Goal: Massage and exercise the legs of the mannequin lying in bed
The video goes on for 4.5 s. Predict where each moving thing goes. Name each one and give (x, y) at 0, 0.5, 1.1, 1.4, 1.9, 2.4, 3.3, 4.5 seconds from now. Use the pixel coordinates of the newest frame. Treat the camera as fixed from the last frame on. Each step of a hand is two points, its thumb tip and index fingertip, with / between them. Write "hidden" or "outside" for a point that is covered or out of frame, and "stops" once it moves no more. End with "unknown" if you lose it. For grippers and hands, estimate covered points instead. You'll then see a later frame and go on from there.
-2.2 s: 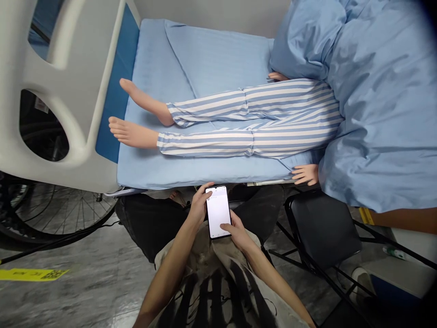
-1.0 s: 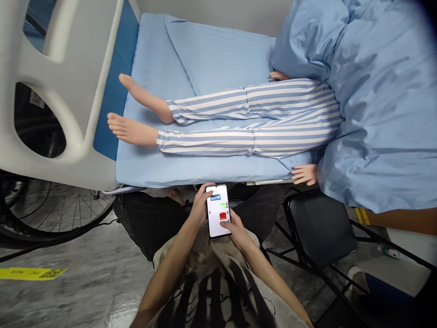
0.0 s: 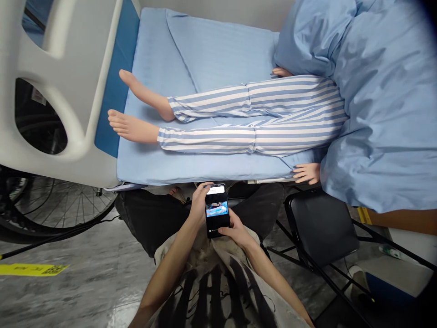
left hand: (211, 186)/(212, 185) (216, 189)/(214, 184) (214, 190)/(214, 184) (219, 195)/(220, 182) (211, 189)/(226, 190) (208, 187)/(227, 191) (206, 187)/(225, 189) (204, 189)/(225, 190)
right hand: (217, 230)/(216, 209) (218, 228)/(217, 208) (217, 230)/(217, 208) (220, 227)/(220, 205) (221, 227)/(220, 205) (214, 229)/(221, 203) (222, 223)/(224, 198) (237, 217)/(225, 208)

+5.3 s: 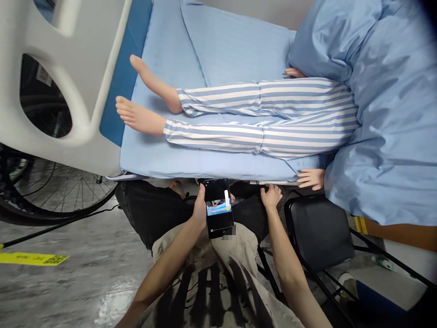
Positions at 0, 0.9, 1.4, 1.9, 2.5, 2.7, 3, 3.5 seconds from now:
black smartphone: (219, 208) (219, 206) (214, 204) (193, 192) (164, 174) (157, 170) (153, 170) (152, 169)
left hand: (203, 183)/(226, 187) (203, 182)/(228, 189) (196, 183)/(222, 187) (173, 176)/(197, 173) (146, 153)/(170, 156) (139, 150)/(162, 153) (135, 149)/(157, 152) (134, 151)/(153, 152)
right hand: (264, 189)/(265, 186) (274, 187)/(274, 187) stops

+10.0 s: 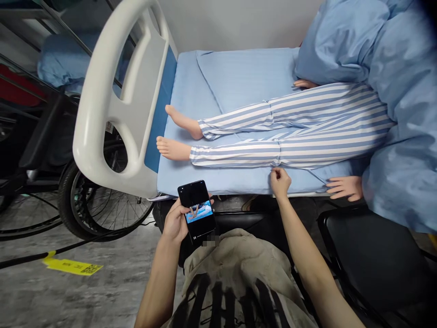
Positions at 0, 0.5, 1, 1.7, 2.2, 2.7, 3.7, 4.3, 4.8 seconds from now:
black smartphone: (197, 210) (202, 211) (203, 213) (205, 212) (208, 214) (209, 214) stops
left hand: (191, 210)/(198, 191) (197, 211)/(204, 192) (198, 209)/(205, 192) (200, 206)/(206, 192) (205, 207)/(207, 195) unknown
right hand: (275, 173)/(272, 171) (274, 175)/(271, 172) (274, 175)/(271, 173) (274, 175)/(271, 173) (273, 177)/(270, 175) (273, 177)/(270, 175) (225, 231)/(222, 230) (230, 230)/(223, 228) (231, 226)/(224, 228)

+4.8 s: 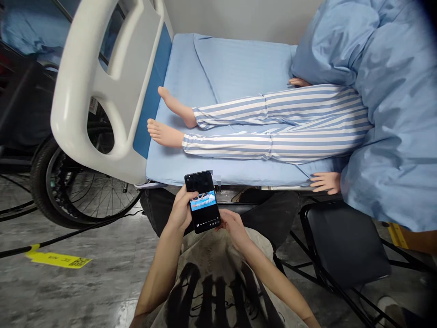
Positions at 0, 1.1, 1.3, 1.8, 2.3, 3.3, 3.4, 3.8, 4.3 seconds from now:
black smartphone: (202, 200) (201, 202) (202, 205) (205, 206) (198, 201) (184, 209) (182, 210) (181, 210) (182, 214)
left hand: (198, 193)/(198, 184) (192, 188)/(195, 179) (192, 190)/(195, 182) (193, 193)/(197, 180) (187, 196)/(199, 186) (175, 204)/(182, 192) (173, 205)/(181, 193) (175, 206)/(182, 194) (177, 211)/(182, 197)
right hand: (220, 213)/(213, 215) (222, 212)/(210, 216) (223, 216)/(212, 219) (223, 216)/(211, 216) (215, 210)/(205, 211) unknown

